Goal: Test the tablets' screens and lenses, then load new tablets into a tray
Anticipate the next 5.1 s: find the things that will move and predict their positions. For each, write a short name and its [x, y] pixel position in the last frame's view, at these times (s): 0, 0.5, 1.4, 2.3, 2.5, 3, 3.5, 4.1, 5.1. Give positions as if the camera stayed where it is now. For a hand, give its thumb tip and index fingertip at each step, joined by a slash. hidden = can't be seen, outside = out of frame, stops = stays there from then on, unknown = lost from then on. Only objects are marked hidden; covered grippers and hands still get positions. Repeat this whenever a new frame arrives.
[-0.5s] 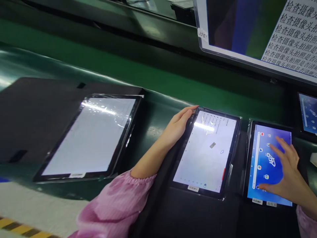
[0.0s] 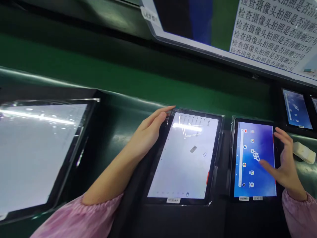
left hand: [165, 113]/[175, 108] [165, 113]/[174, 109] [165, 112]/[172, 108] [256, 114]/[254, 114] [254, 121]/[257, 115] [254, 129]/[257, 115] [259, 128]/[257, 114] [260, 128]/[258, 115] [259, 127]/[253, 117]
right hand: [259, 158]/[272, 136] [245, 179]/[254, 146] [272, 150]/[277, 133] [288, 149]/[280, 137] [287, 147]/[274, 142] [287, 147]/[273, 141] stops

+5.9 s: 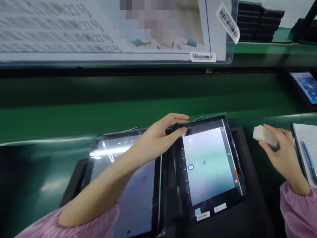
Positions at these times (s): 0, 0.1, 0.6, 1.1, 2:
small white block: [265, 136] [263, 135] [247, 154] stops
left hand: [189, 126]/[189, 121] [189, 126]/[189, 121] [191, 126]/[192, 121] [189, 127]/[192, 120] [184, 173]/[184, 132]
right hand: [261, 140]/[264, 127] [261, 144]/[267, 126] [248, 164]/[249, 146] [247, 161]/[245, 146] [247, 160]/[247, 145]

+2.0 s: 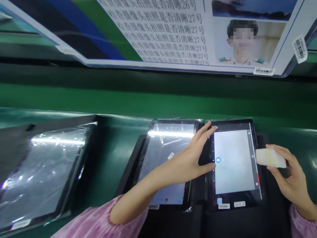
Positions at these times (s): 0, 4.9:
left hand: [212, 162]/[216, 127] [155, 120]/[158, 125]

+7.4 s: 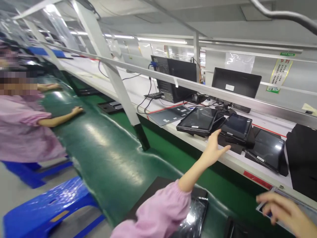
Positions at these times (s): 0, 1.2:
black tray with dark tablets: [249, 139] [232, 135]
left hand: [227, 146]/[219, 131] [177, 131]/[176, 131]
right hand: [264, 184]/[257, 180] [230, 136]/[237, 130]

